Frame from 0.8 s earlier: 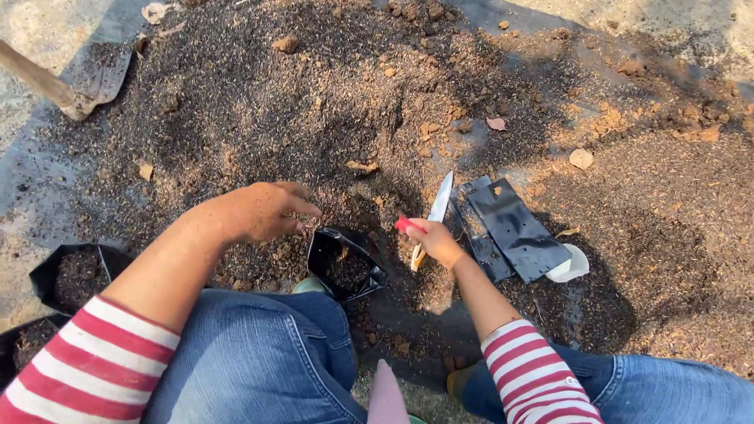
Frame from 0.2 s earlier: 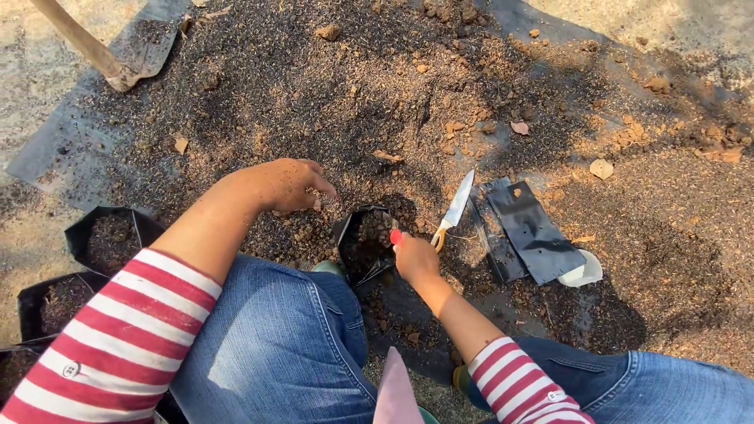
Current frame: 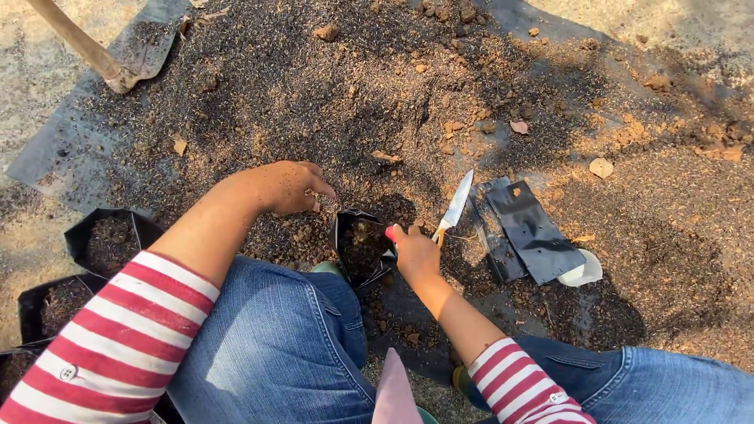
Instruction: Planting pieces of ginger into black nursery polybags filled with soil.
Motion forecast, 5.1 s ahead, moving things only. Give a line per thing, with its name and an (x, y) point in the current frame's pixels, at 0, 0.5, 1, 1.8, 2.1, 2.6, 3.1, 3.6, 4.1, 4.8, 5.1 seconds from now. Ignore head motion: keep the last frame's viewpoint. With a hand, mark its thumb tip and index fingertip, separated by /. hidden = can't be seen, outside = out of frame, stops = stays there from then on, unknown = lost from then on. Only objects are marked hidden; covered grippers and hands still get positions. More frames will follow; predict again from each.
small trowel with red handle: (383, 233) (469, 196) (448, 211) (405, 203) (417, 199) (387, 235) (419, 193) (503, 160) (433, 161) (433, 173) (414, 209)
left hand: (315, 211)/(334, 201) (319, 210)/(344, 196) (340, 212)/(366, 194) (333, 206)/(357, 186) (325, 203)/(343, 188) (318, 206)/(335, 190) (322, 205)/(341, 186) (345, 224)/(368, 204) (352, 224)/(375, 207) (339, 202)/(366, 179) (342, 201)/(361, 182)
right hand: (402, 244)/(400, 235) (470, 213)/(478, 204) (446, 235)/(457, 219) (412, 221)/(412, 210) (426, 222)/(423, 206) (411, 246)/(402, 234) (445, 208)/(441, 190) (496, 177)/(509, 169) (433, 178)/(441, 166) (438, 198)/(435, 179) (429, 233)/(423, 218)

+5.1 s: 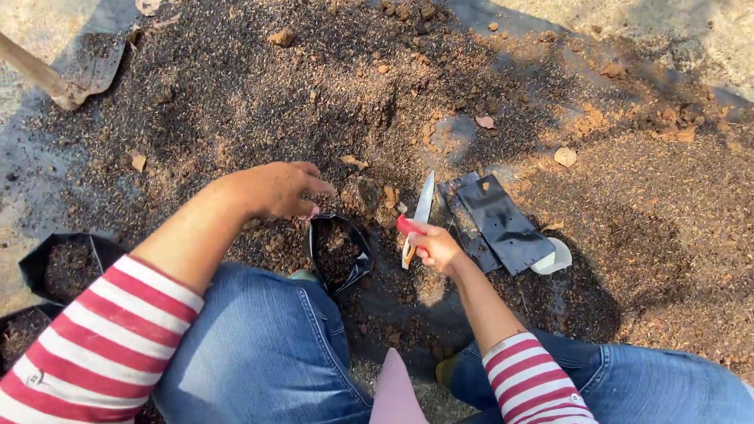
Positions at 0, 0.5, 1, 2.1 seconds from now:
small trowel with red handle: (394, 214) (369, 233) (368, 229) (382, 185)
right hand: (410, 237)/(404, 223) (380, 252)/(380, 242) (399, 246)/(381, 225) (391, 205)/(391, 193)

